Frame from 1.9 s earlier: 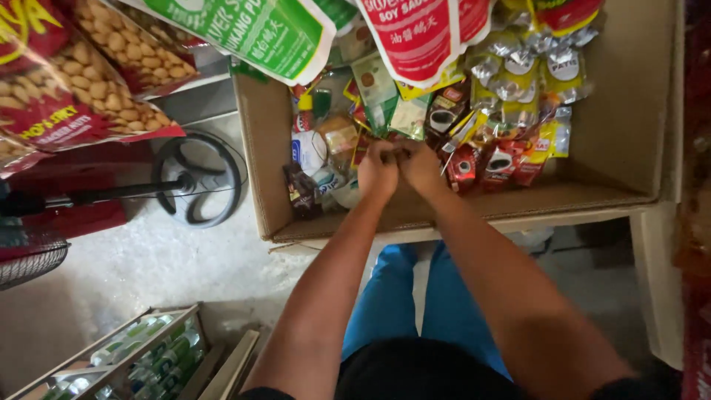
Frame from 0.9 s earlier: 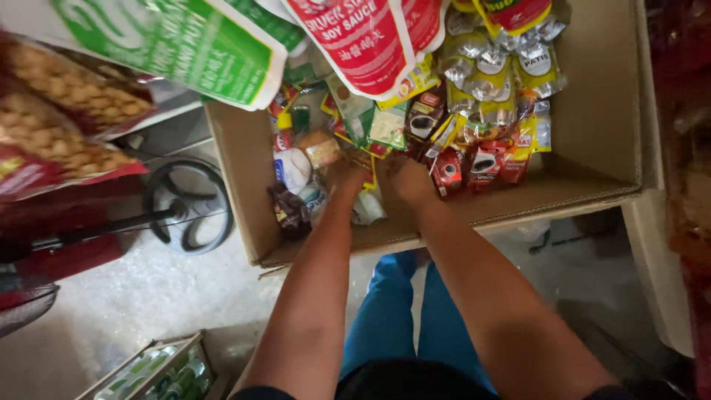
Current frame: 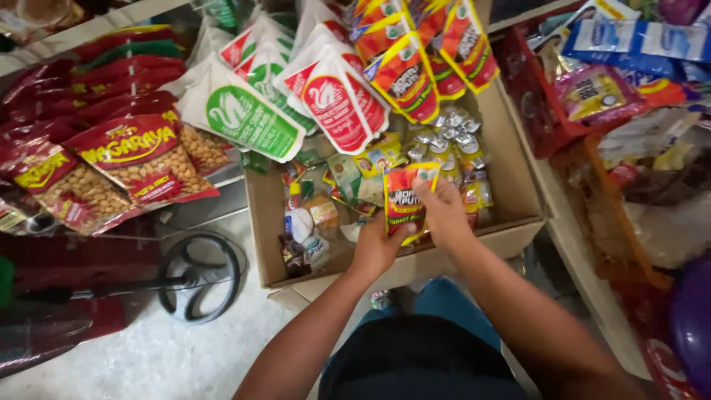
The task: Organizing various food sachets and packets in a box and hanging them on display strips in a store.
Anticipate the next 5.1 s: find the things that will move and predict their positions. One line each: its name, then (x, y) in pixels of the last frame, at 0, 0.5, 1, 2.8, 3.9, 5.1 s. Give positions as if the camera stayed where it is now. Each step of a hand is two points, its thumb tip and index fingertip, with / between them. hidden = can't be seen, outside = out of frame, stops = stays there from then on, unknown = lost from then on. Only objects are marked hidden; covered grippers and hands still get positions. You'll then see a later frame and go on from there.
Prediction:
red and yellow Datu Puti pouch: (408, 200) (539, 86) (546, 13) hidden hidden hidden
left hand: (416, 231)/(406, 211) (547, 59)/(541, 38) outside unknown
right hand: (417, 181)/(409, 176) (538, 72)/(529, 75) outside (497, 37)/(498, 39) (376, 226)/(374, 221) (377, 213)/(383, 213)

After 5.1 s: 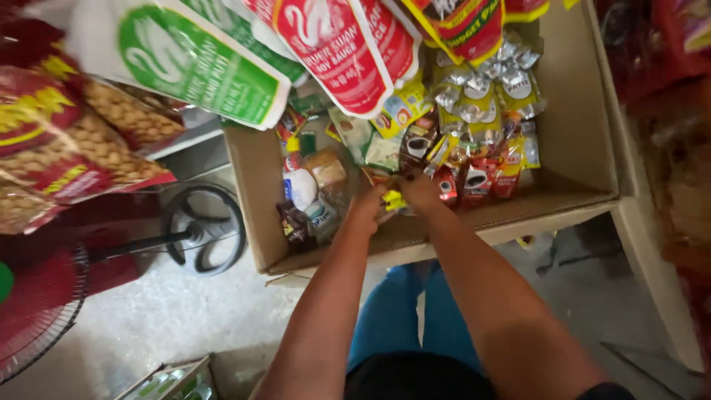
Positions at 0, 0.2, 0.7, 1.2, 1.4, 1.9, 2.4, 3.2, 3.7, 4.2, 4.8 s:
red and yellow Datu Puti pouch: (390, 196) (396, 200) (450, 167) outside outside outside outside outside outside hidden hidden
left hand: (384, 187)/(384, 186) (395, 205)/(395, 196) (452, 205)/(446, 186) outside outside outside outside outside outside outside (427, 170)/(436, 140)
right hand: (396, 178)/(402, 177) (400, 180)/(398, 175) (478, 125)/(469, 119) outside outside outside outside outside outside outside (435, 148)/(427, 145)

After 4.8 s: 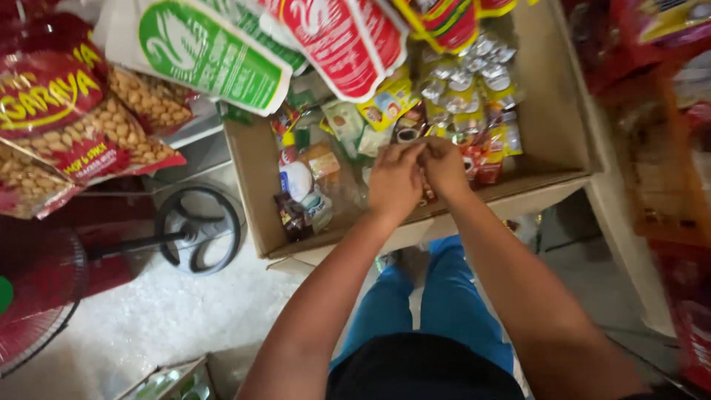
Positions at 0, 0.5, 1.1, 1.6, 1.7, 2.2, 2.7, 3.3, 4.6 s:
red and yellow Datu Puti pouch: hidden hidden hidden hidden hidden hidden hidden (381, 155) outside
left hand: (414, 169)/(421, 142) (340, 149)/(334, 142) (340, 120)/(337, 115) (353, 136)/(346, 141) (359, 130)/(345, 136) (374, 159)/(375, 161) (379, 195)/(384, 176) (371, 163)/(369, 145) outside
right hand: (422, 150)/(414, 146) (379, 193)/(376, 187) (385, 193)/(382, 191) (385, 181)/(385, 180) (383, 180)/(385, 179) (388, 177)/(385, 166) (391, 180)/(387, 163) (392, 184)/(394, 176) outside

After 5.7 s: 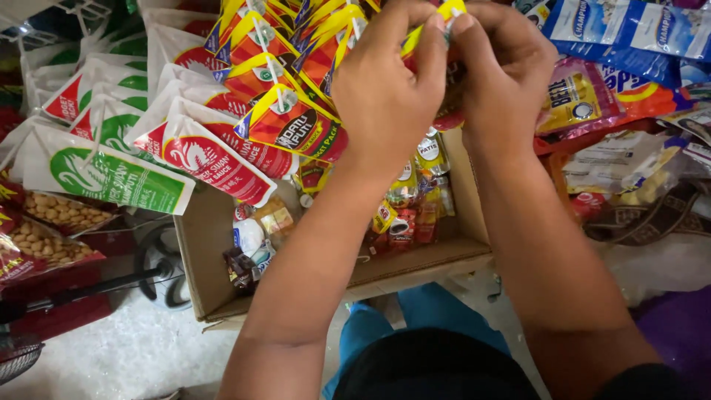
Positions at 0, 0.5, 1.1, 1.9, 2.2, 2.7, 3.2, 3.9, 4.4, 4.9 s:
red and yellow Datu Puti pouch: (444, 64) hidden hidden hidden hidden hidden hidden hidden outside outside
green Del Monte sauce pouch: (312, 228) (312, 228) (312, 228) (312, 228) (324, 215) (339, 207) (322, 221) (287, 271) (388, 242) (610, 115)
left hand: (437, 18)/(430, 18) (403, 32)/outside (413, 69)/(413, 22) (342, 242)/(343, 228) (339, 240)/(339, 221) (339, 211)/(335, 189) (330, 232)/(323, 219) (308, 245)/(301, 235) (382, 174)/(370, 167) (549, 93)/(548, 77)
right hand: (463, 20)/(456, 19) outside (437, 19)/(451, 4) (355, 224)/(352, 215) (352, 234)/(355, 229) (356, 229)/(356, 221) (340, 235)/(348, 217) (336, 232)/(338, 225) (473, 180)/(476, 169) (637, 76)/(642, 71)

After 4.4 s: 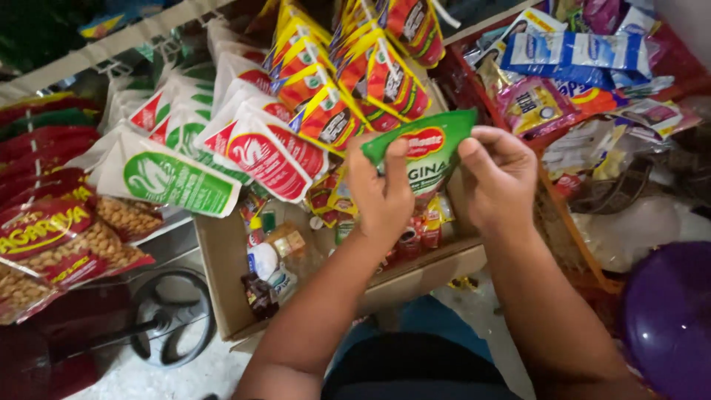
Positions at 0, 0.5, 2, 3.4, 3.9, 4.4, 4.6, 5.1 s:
green Del Monte sauce pouch: (424, 153) (520, 87) (508, 27) hidden hidden hidden hidden hidden
left hand: (401, 143)/(390, 143) (504, 75)/(501, 67) (499, 24)/(498, 20) (442, 16)/outside (447, 27)/outside (440, 152)/(439, 121) (406, 208)/(399, 182) (326, 239)/(318, 224)
right hand: (466, 144)/(466, 136) (558, 64)/(560, 61) (519, 17)/(510, 13) unknown

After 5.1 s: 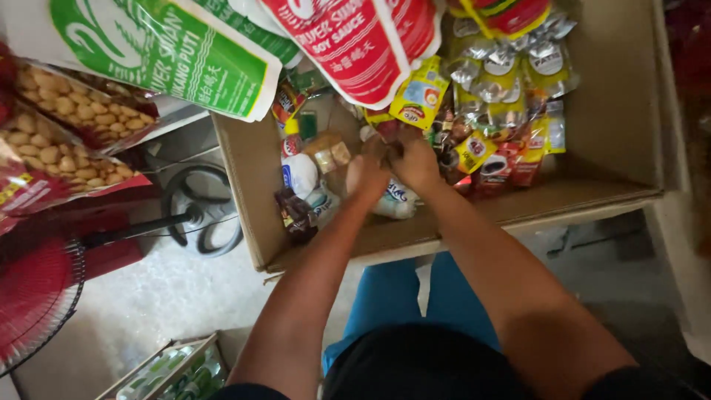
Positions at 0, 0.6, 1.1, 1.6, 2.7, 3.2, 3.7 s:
red and yellow Datu Puti pouch: (382, 124) (391, 133) (381, 121) (388, 187) (683, 146) outside outside
left hand: (387, 155)/(378, 133) (379, 103)/(373, 106) (382, 127)/(376, 126) (375, 207)/(371, 199) outside unknown
right hand: (387, 150)/(388, 139) (391, 153)/(393, 141) (399, 147)/(397, 140) (407, 159)/(394, 159) (700, 113)/(680, 101) outside outside

